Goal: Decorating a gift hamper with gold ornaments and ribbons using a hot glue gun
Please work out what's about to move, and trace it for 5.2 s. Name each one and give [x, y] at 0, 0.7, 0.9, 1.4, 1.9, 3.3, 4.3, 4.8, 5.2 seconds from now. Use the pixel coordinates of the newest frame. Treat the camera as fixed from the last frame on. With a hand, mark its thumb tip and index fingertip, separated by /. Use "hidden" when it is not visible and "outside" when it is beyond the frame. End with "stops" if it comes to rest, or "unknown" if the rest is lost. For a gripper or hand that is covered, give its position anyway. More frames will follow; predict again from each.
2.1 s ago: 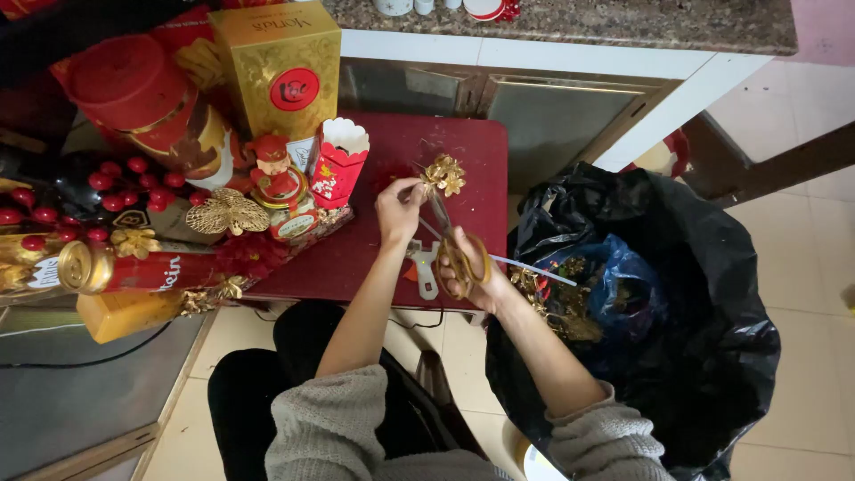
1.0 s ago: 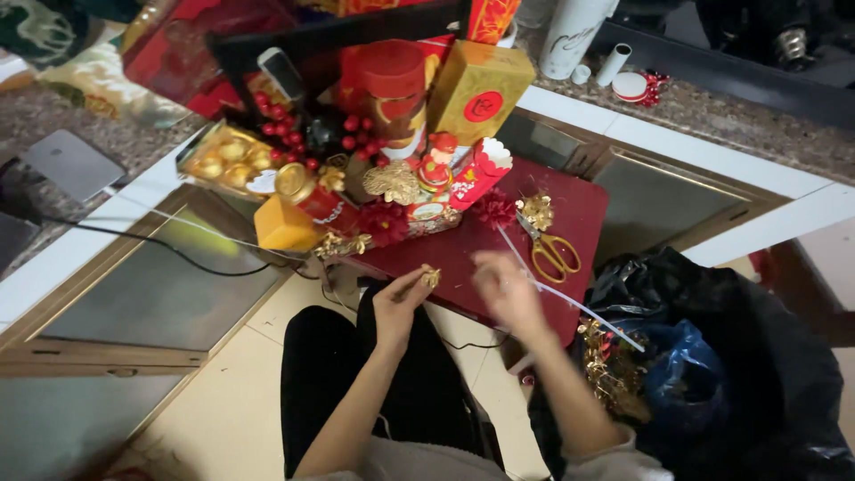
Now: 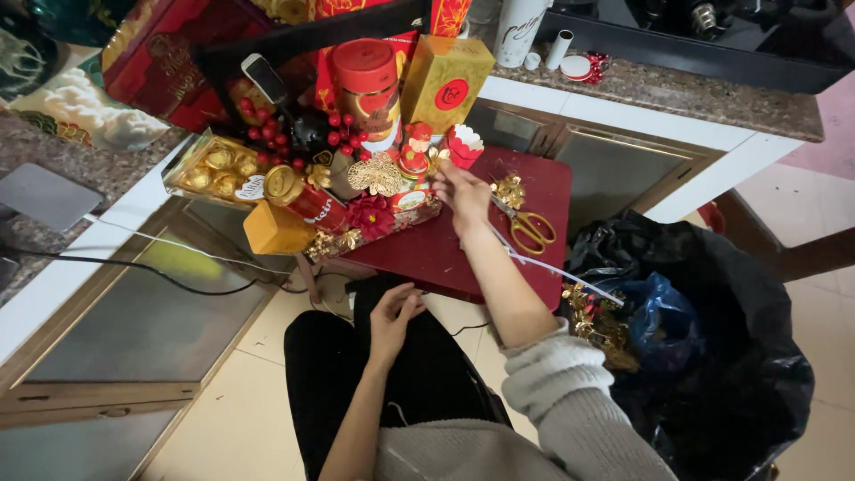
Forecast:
gold leaf ornament: [437, 159] [435, 163] [438, 164] [434, 166] [437, 168] [427, 292] stops
white hot glue gun: [484, 253] [484, 253] [484, 253] [484, 253] [484, 253] [495, 231] [471, 190] [467, 195] [471, 197]
right hand: [441, 161]/[441, 169] [440, 165]/[443, 169] [441, 166]/[443, 165] [436, 163]/[440, 160] [437, 165]/[443, 162] [492, 251]/[511, 240] [454, 201]/[453, 235] [452, 206]/[453, 234] [451, 207]/[460, 240]

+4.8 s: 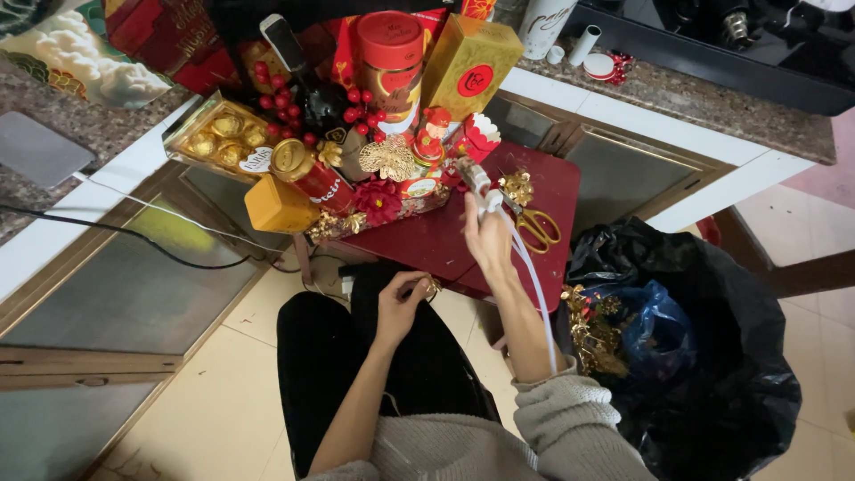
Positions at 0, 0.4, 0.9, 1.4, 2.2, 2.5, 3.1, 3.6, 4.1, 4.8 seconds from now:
gold leaf ornament: [430, 287] [432, 286] [423, 278] [423, 274] [454, 151] [452, 152] [450, 148] [448, 147] [449, 145] [455, 150]
white hot glue gun: [482, 187] [486, 190] [483, 255] stops
left hand: [428, 283]/[426, 275] [428, 283]/[425, 273] [416, 275]/[413, 272] stops
right hand: [465, 198]/[462, 226] [464, 198]/[469, 233] [483, 247]/[475, 267] [429, 282]/[430, 271] [457, 157]/[462, 154] [456, 157]/[461, 151] [457, 154]/[456, 148] [459, 150]/[460, 149] [458, 147]/[459, 149] [462, 161]/[460, 154]

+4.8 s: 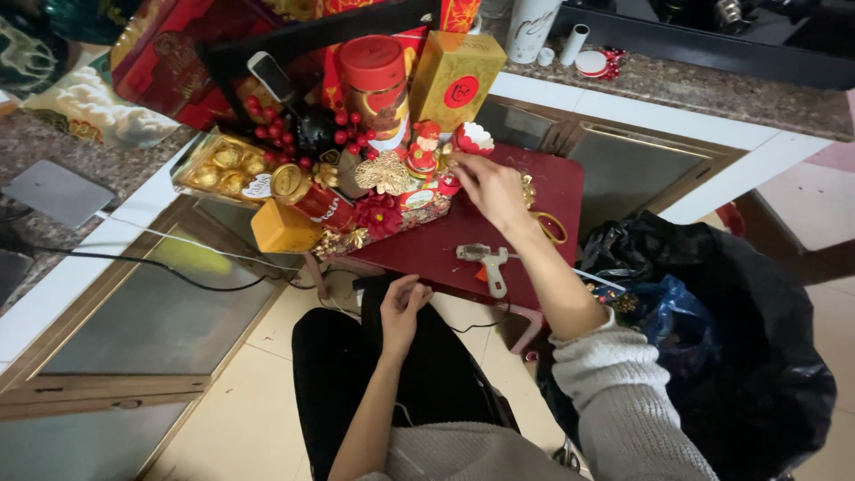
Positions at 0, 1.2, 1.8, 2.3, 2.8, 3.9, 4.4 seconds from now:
bunch of gold leaf branches: [593, 316] [593, 316] [595, 324] [592, 338] [616, 328] [633, 322] [633, 322]
small gold flower: hidden hidden hidden [578, 354] [554, 340] [490, 294] [485, 226]
left hand: [420, 287]/[417, 276] [435, 306]/[434, 293] [578, 356]/[584, 326] [584, 372]/[583, 350] [567, 345]/[561, 333] [487, 288]/[486, 290] [471, 280]/[467, 273]
right hand: [455, 170]/[453, 164] [628, 368]/[635, 353] [591, 355]/[599, 355] [587, 368]/[588, 365] [612, 363]/[611, 360] [498, 297]/[499, 290] [488, 231]/[485, 229]

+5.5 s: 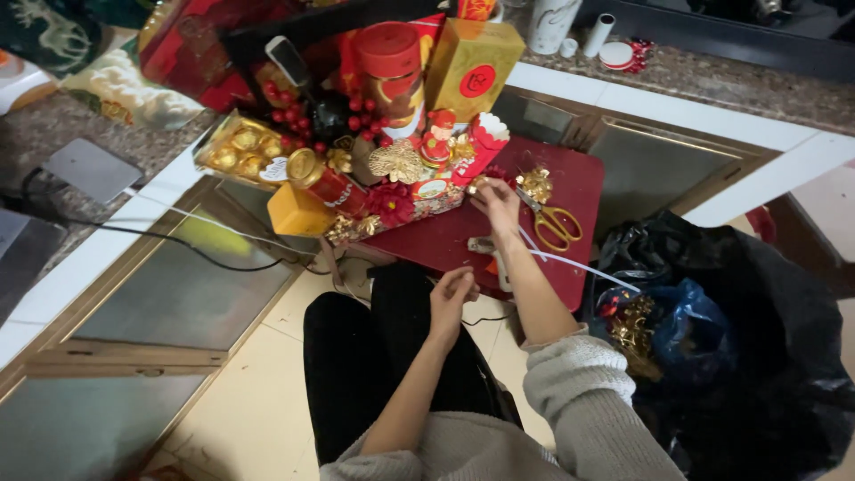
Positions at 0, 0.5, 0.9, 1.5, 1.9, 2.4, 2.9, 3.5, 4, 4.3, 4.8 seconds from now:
white hot glue gun: [490, 253] [490, 253] [490, 253] [490, 253] [490, 253] [502, 251] [519, 227] [517, 209] [517, 205] [513, 211] [511, 209]
small gold flower: [473, 188] [473, 189] [473, 188] [478, 186] [473, 278] stops
right hand: [479, 184]/[481, 180] [478, 184]/[481, 178] [473, 182]/[478, 179] [478, 183]/[482, 183] [473, 275]/[479, 269] [499, 268]/[516, 266] [508, 232]/[513, 237] [507, 215]/[491, 234] [506, 213]/[494, 242] [502, 216]/[490, 247] [500, 217]/[490, 234]

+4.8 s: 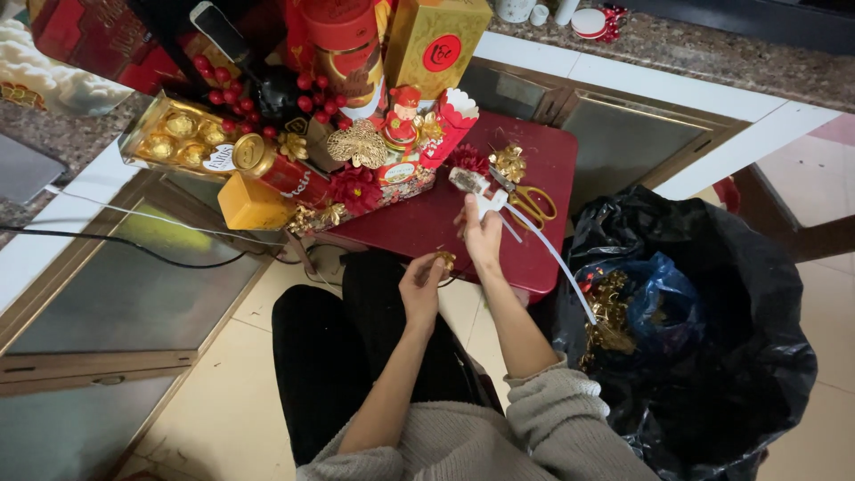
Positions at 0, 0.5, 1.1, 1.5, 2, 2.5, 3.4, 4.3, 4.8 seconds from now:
white hot glue gun: [480, 191] [474, 219] [467, 224] stops
small gold flower: [446, 258] [444, 256] [441, 245] [448, 171] stops
right hand: [470, 199]/[460, 217] [489, 218]/[491, 234] [443, 243]/[443, 236] [449, 168]/[455, 161] [439, 170]/[452, 157] [439, 165]/[453, 158] [438, 168]/[451, 160] [440, 173]/[455, 162] [465, 247]/[455, 248]

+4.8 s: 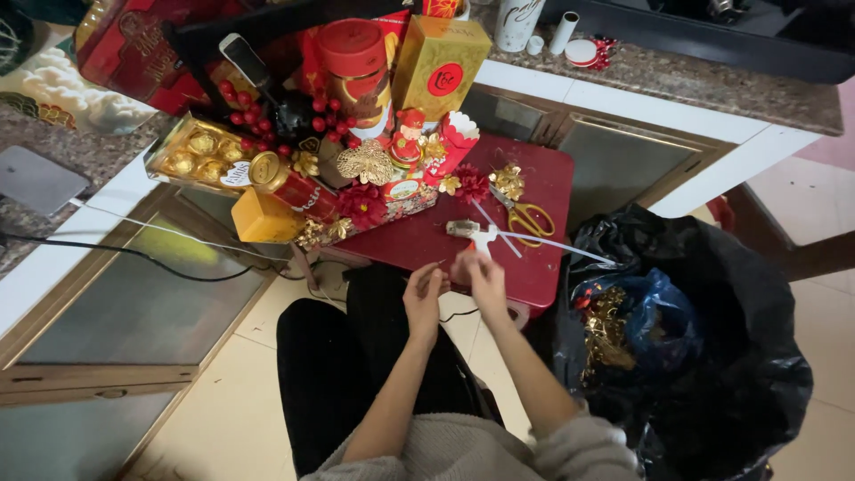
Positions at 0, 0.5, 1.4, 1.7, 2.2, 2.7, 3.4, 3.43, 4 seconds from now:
left hand: [438, 272]/[435, 266] [448, 276]/[441, 278] [467, 293]/[467, 286] [438, 275]/[441, 268] [454, 291]/[456, 282] [459, 294]/[456, 282] [463, 295]/[470, 296] [462, 293]/[469, 296] [468, 299]/[470, 299]
right hand: [466, 260]/[456, 261] [470, 298]/[464, 296] [458, 245]/[448, 243] [440, 257]/[433, 268] [474, 298]/[472, 301] [447, 259]/[441, 256] [474, 292]/[473, 290] [473, 293]/[471, 290] [470, 304]/[465, 290]

